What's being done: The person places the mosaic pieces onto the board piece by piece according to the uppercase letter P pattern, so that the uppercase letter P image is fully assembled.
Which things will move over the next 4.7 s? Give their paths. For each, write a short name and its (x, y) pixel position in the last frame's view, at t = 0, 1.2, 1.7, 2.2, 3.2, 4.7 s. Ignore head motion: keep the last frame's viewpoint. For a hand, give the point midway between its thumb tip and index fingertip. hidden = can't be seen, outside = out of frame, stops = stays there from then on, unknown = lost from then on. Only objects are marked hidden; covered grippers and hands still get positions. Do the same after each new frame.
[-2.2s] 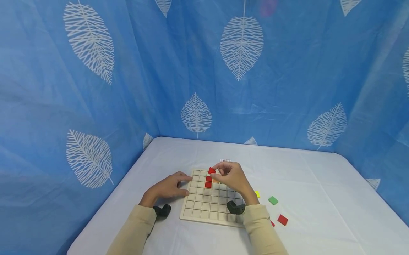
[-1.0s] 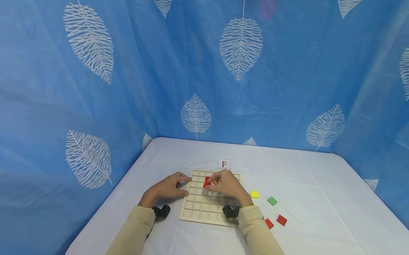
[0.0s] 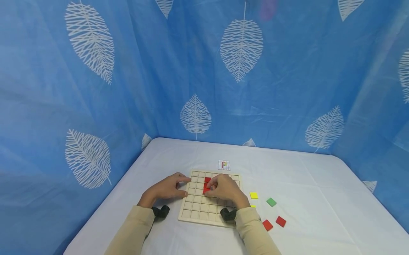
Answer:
right hand: (207, 193) (206, 194) (206, 195) (206, 195) (207, 195) (205, 183)

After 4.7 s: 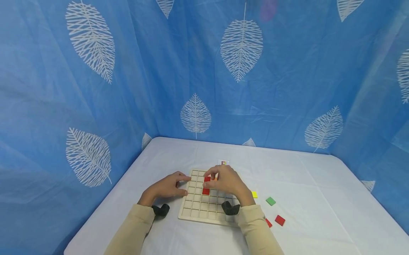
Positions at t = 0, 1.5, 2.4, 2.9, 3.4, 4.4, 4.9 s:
right hand: (205, 182) (251, 172) (275, 186) (280, 202) (281, 213) (280, 223) (281, 223)

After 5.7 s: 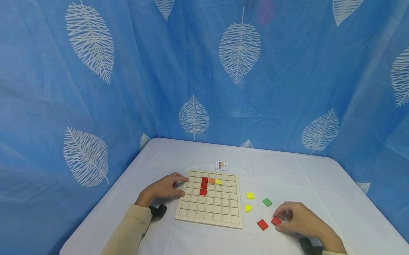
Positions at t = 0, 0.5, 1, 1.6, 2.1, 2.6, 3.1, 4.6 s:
red square tile: (276, 221) (276, 219) (275, 216) (268, 208) (254, 195) (246, 181) (230, 167) (203, 176)
right hand: (277, 225) (278, 223) (277, 219) (268, 211) (255, 199) (246, 185) (232, 170) (204, 178)

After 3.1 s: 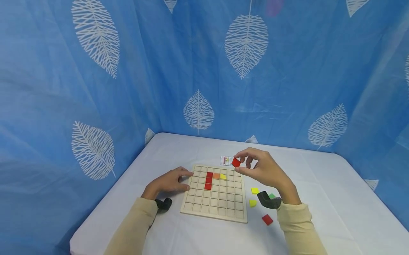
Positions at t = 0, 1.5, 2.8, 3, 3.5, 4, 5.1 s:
red square tile: (236, 163) (208, 171) (206, 184) (206, 186) (206, 190) (206, 193) (206, 194)
right hand: (237, 166) (209, 174) (206, 187) (206, 189) (206, 193) (207, 197) (206, 197)

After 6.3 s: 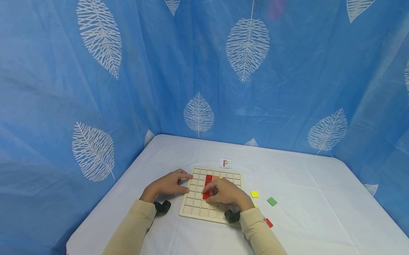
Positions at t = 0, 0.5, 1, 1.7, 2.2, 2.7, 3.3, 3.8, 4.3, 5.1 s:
right hand: (206, 199) (206, 199) (205, 198) (203, 193) (201, 185) (213, 184) (232, 184) (254, 189) (263, 198) (265, 206)

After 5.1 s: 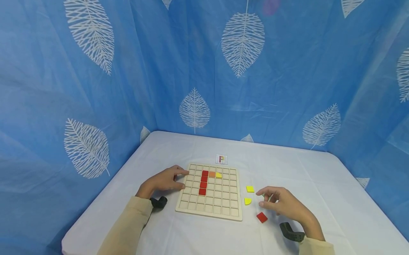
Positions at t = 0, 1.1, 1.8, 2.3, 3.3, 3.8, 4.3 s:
right hand: (260, 201) (262, 214) (263, 219) (264, 220) stops

